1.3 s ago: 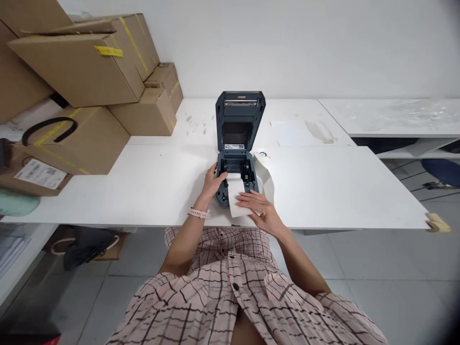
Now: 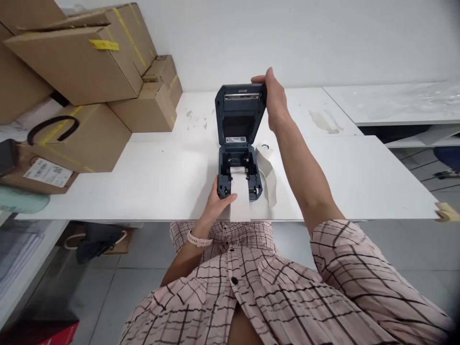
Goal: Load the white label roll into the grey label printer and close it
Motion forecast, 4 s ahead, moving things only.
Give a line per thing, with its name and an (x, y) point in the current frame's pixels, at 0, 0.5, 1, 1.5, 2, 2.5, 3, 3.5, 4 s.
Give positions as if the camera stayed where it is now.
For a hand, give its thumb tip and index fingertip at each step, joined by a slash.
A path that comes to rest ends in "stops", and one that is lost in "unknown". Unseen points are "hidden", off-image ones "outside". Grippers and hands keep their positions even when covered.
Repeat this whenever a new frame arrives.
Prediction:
grey label printer with hinged lid: (238, 153) (240, 168) (239, 169) (240, 168) (241, 168) (241, 165) (239, 152) stops
left hand: (238, 192)/(222, 172) (225, 183)/(211, 172) (233, 182)/(225, 169) (240, 207)/(236, 222) (231, 207)/(228, 223) (217, 176)/(217, 164) (224, 124)/(209, 111) (231, 169)/(220, 151) (222, 170)/(223, 154)
right hand: (272, 62)/(250, 81) (253, 186)/(248, 178) (253, 185)/(261, 167) (254, 184)/(262, 167) (240, 188)/(239, 175) (254, 187)/(257, 164) (266, 96)/(267, 79) (239, 163)/(234, 164) (237, 174)/(228, 169)

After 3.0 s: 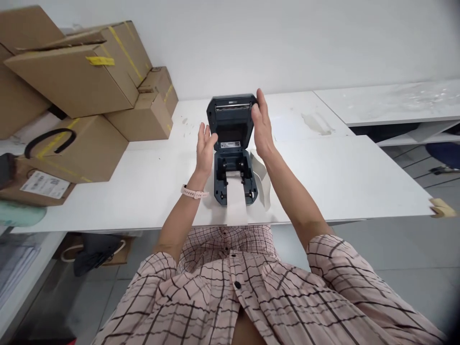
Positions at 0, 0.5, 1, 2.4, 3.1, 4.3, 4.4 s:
small narrow white label roll: (233, 174) (233, 174) (233, 176) (274, 165) stops
large wide white label roll: (257, 155) (257, 155) (257, 155) (260, 154) (233, 164) (233, 167) (233, 168)
left hand: (217, 131)/(202, 119) (227, 174)/(215, 157) (219, 175)/(218, 159) (219, 176)/(215, 159) (220, 175)/(217, 159) (221, 172)/(217, 159) (221, 171)/(217, 159)
right hand: (255, 104)/(256, 87) (234, 167)/(230, 168) (233, 178)/(224, 174) (263, 163)/(258, 146) (230, 176)/(225, 160) (227, 206)/(221, 189) (227, 205)/(222, 189)

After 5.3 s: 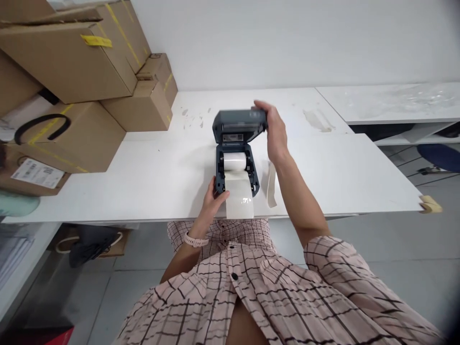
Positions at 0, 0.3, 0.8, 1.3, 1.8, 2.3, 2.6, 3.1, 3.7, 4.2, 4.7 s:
grey label printer with hinged lid: (236, 153) (237, 166) (237, 165) (237, 167) (237, 165) (237, 168) (237, 167) (238, 159) (235, 148) stops
large wide white label roll: (234, 161) (234, 161) (234, 161) (234, 161) (234, 161) (234, 161) (234, 161) (234, 161) (234, 161) (233, 161) (275, 141)
left hand: (228, 189)/(216, 175) (218, 177)/(207, 166) (227, 178)/(221, 167) (238, 203)/(234, 211) (234, 204)/(225, 216) (230, 189)/(214, 172) (225, 189)/(213, 172) (212, 159)/(210, 140) (226, 168)/(216, 149) (221, 169)/(224, 157) (221, 169)/(223, 153)
right hand: (273, 109)/(252, 103) (251, 175)/(252, 163) (250, 177)/(258, 163) (251, 177)/(256, 164) (242, 183)/(238, 174) (255, 176)/(256, 161) (261, 180)/(259, 168) (274, 148)/(265, 131) (249, 101)/(261, 71) (231, 170)/(217, 147) (274, 155)/(269, 109)

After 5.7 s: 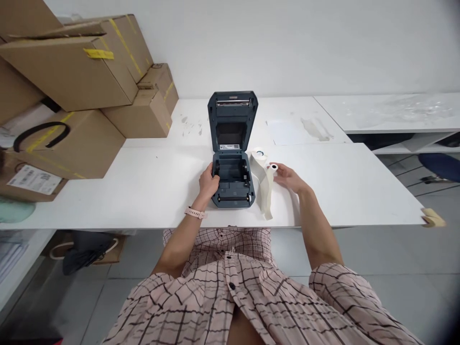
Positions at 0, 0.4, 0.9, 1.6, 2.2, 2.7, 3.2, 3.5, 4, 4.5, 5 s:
grey label printer with hinged lid: (232, 158) (231, 158) (232, 159) (231, 158) (231, 158) (231, 159) (232, 172) (233, 175) stops
small narrow white label roll: (272, 170) (246, 163) (229, 176) stops
right hand: (272, 177)/(270, 166) (248, 173)/(241, 163) (231, 178)/(224, 173) (227, 201)/(221, 195) (229, 203)/(223, 196) (261, 108)/(261, 90) (252, 169)/(244, 155) (242, 189)/(256, 173) (243, 190)/(253, 175) (243, 191)/(248, 175) (234, 194)/(235, 180)

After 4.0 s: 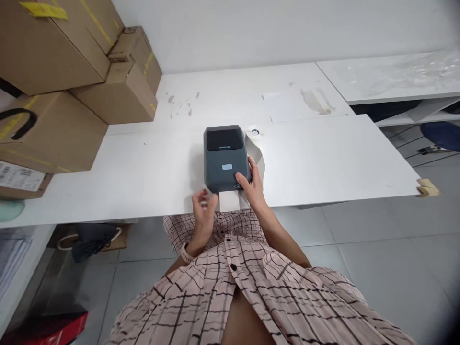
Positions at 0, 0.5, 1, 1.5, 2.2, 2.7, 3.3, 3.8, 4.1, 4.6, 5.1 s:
grey label printer with hinged lid: (226, 159) (225, 158) (225, 158) (224, 142) stops
small narrow white label roll: (224, 159) (224, 159) (224, 159) (224, 159) (224, 158) (221, 162) (279, 164) (269, 160) stops
large wide white label roll: (254, 136) (254, 136) (254, 136) (254, 136) (254, 136) (254, 136) (254, 136) (254, 136) (256, 131) (223, 152) (223, 153)
left hand: (216, 190)/(208, 186) (231, 196)/(227, 210) (206, 179)/(201, 165) (198, 124)/(191, 105) (219, 156)/(206, 137) (213, 161)/(203, 137) (211, 160)/(204, 139) (211, 161)/(205, 139) (211, 162)/(205, 139) (212, 158)/(205, 140) (211, 157)/(205, 140)
right hand: (237, 173)/(248, 156) (237, 174)/(242, 156) (227, 177)/(227, 162) (264, 111)/(264, 76) (224, 154)/(222, 152) (225, 162)/(216, 160) (278, 170)/(278, 164) (265, 148)/(260, 130) (252, 138)/(249, 128) (224, 164)/(219, 149) (221, 187)/(215, 173)

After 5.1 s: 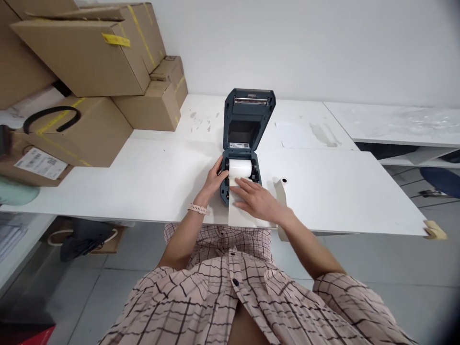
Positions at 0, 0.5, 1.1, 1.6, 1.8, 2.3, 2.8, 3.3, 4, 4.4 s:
grey label printer with hinged lid: (242, 156) (243, 157) (242, 156) (244, 174) stops
left hand: (228, 171)/(223, 155) (233, 176)/(223, 163) (237, 185)/(224, 168) (222, 186)/(212, 174) (232, 183)/(222, 169) (232, 195)/(218, 179) (247, 211)/(237, 223) (219, 201)/(220, 209) (217, 192)/(221, 177) (217, 192)/(218, 178)
right hand: (235, 201)/(230, 187) (230, 210)/(228, 188) (282, 79)/(264, 81) (261, 180)/(256, 174) (256, 181)/(267, 165) (255, 184)/(262, 169) (256, 183)/(259, 170) (243, 194)/(243, 175) (269, 191)/(264, 178) (270, 192)/(265, 178)

